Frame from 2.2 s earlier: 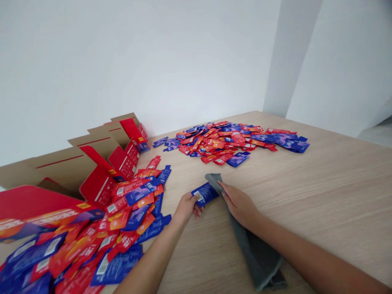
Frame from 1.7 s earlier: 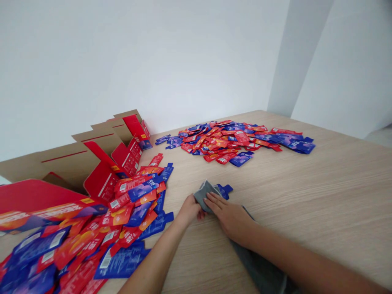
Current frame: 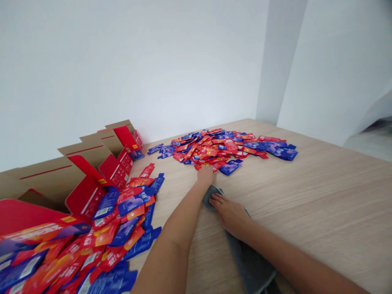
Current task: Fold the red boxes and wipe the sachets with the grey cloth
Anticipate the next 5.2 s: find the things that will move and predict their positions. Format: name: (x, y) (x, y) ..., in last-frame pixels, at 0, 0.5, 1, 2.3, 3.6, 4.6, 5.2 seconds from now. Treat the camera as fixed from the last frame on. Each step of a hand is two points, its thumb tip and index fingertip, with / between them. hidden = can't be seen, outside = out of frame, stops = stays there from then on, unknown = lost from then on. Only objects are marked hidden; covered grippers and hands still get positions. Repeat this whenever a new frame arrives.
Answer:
grey cloth: (244, 249) (241, 253) (237, 261) (246, 250) (243, 246) (245, 239) (245, 239)
red-orange sachet: (208, 166) (197, 202) (201, 210) hidden hidden hidden hidden
blue sachet: (229, 168) (229, 168) (229, 168) (229, 168) (205, 209) (180, 207) (159, 200)
blue sachet: (235, 162) (235, 162) (235, 162) (235, 162) (235, 162) (174, 184) hidden
left hand: (216, 172)/(215, 168) (192, 203)/(196, 209) (199, 214)/(198, 223) (209, 182)/(206, 174) (194, 220)/(201, 214) (176, 195)/(173, 182) (163, 211)/(168, 203)
right hand: (221, 211)/(209, 200) (215, 211)/(205, 196) (214, 225)/(197, 211) (219, 211)/(210, 201) (221, 206)/(211, 195) stops

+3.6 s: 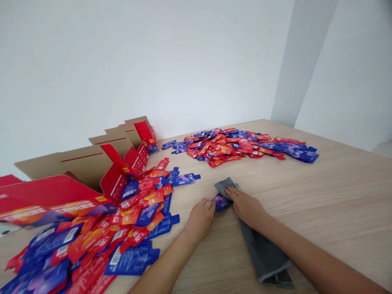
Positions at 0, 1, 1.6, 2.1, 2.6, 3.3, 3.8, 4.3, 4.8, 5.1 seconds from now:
grey cloth: (258, 239) (260, 233) (261, 234) (258, 233) (257, 235) (264, 228) (257, 234) (258, 229) (263, 231) (264, 227)
blue sachet: (221, 202) (197, 197) (176, 190) (176, 186) stops
red-orange sachet: hidden hidden (219, 162) (219, 162) (231, 193) (226, 199) (217, 205) hidden hidden hidden
red-orange sachet: hidden hidden hidden hidden (244, 165) (244, 165) (244, 165) (244, 165) (226, 164) (215, 186)
left hand: (210, 211)/(216, 206) (194, 186)/(191, 175) (180, 200)/(184, 194) (215, 169)/(214, 164) (219, 207)/(224, 198) (214, 213)/(218, 206) (217, 206)/(216, 209) (215, 175)/(215, 173) (228, 174)/(231, 174) (207, 206)/(216, 200)
right hand: (237, 201)/(226, 190) (240, 200)/(229, 189) (240, 201)/(228, 190) (237, 200)/(227, 189) (232, 204)/(220, 190) (241, 194)/(230, 185) (233, 209)/(220, 195) (228, 205)/(219, 193) (237, 201)/(224, 194) (240, 188)/(231, 177)

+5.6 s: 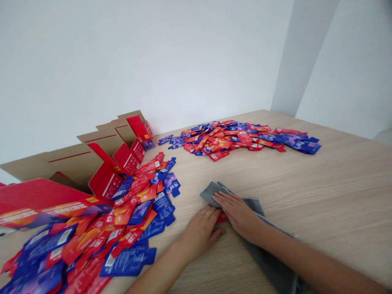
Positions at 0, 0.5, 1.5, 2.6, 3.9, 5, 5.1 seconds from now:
grey cloth: (254, 233) (261, 223) (257, 215) (246, 228) (253, 208) (246, 211) (244, 208)
red-orange sachet: (222, 216) (215, 197) hidden hidden hidden hidden hidden
red-orange sachet: hidden hidden (219, 153) hidden (158, 170) hidden hidden
blue sachet: hidden hidden hidden (232, 162) (232, 162) (219, 195) (218, 199)
left hand: (220, 227)/(225, 209) (210, 202)/(214, 205) (213, 157)/(211, 149) unknown
right hand: (226, 204)/(214, 194) (235, 187)/(227, 175) (229, 192)/(219, 184) (218, 212)/(205, 199) (229, 198)/(218, 189) (223, 203)/(212, 192) (222, 206)/(211, 194)

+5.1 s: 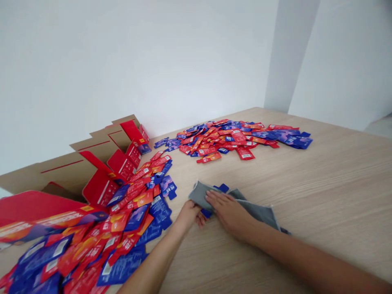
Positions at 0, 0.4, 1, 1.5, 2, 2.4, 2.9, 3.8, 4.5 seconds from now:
grey cloth: (240, 209) (246, 201) (253, 202) (251, 200) (255, 197) (252, 193) (245, 202) (240, 205) (247, 197)
blue sachet: (213, 202) (208, 204) (205, 204) hidden hidden hidden hidden hidden hidden
red-orange sachet: (209, 158) (209, 158) (209, 158) (209, 158) (209, 158) (212, 164) (218, 190) (209, 214) hidden
left hand: (205, 204)/(205, 207) (203, 203)/(204, 208) (191, 211)/(195, 211) (192, 173)/(191, 169) (198, 169)/(201, 173) (212, 176)/(211, 168) (212, 190)/(211, 200) (201, 221)/(208, 218) (202, 163)/(198, 156)
right hand: (218, 208)/(207, 197) (224, 196)/(215, 188) (225, 199)/(215, 192) (222, 199)/(213, 190) (225, 187)/(218, 183) (235, 176)/(228, 172) (221, 199)/(209, 189) (218, 210)/(206, 201) (217, 201)/(210, 194)

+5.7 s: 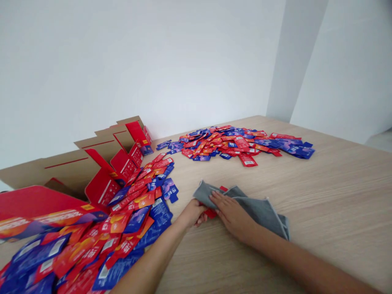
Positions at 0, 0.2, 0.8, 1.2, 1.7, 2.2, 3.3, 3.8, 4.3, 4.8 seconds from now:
grey cloth: (246, 208) (242, 207) (246, 205) (249, 201) (244, 207) (254, 200) (263, 197) (252, 201) stops
red-orange sachet: (214, 204) (214, 201) (214, 212) (136, 166) hidden hidden hidden hidden hidden hidden
blue sachet: (201, 158) (201, 158) (201, 158) (201, 158) (203, 157) (203, 179) (220, 194) (213, 211) (176, 167) (176, 167)
left hand: (210, 205)/(209, 213) (209, 204)/(209, 210) (204, 221)/(208, 224) (168, 182)/(167, 186) (203, 162)/(202, 157) (212, 196)/(208, 188) (210, 207)/(211, 210) (205, 210)/(206, 222) (190, 173)/(196, 174) (229, 158)/(226, 155)
right hand: (218, 210)/(208, 198) (219, 210)/(208, 198) (222, 207)/(212, 198) (220, 204)/(215, 196) (218, 218)/(208, 204) (230, 186)/(223, 184) (233, 186)/(229, 181) (222, 205)/(214, 196) (220, 203)/(215, 194) (218, 208)/(211, 199)

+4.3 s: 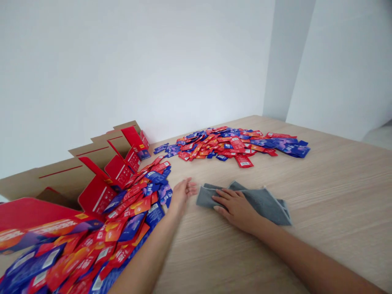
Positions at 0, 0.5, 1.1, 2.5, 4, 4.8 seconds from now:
grey cloth: (246, 203) (247, 202) (242, 202) (241, 207) (256, 204) (247, 211)
blue sachet: (221, 158) (222, 155) (208, 168) (204, 220) hidden hidden
red-orange sachet: hidden hidden hidden hidden (202, 171) (204, 216)
left hand: (186, 177)/(192, 177) (226, 160)/(223, 157) (202, 174)/(203, 175) (197, 230)/(204, 229) (200, 178)/(201, 183) (202, 216)/(202, 222)
right hand: (216, 206)/(211, 198) (214, 212)/(207, 203) (221, 204)/(211, 199) (217, 212)/(206, 206) (226, 195)/(219, 190) (217, 209)/(207, 201)

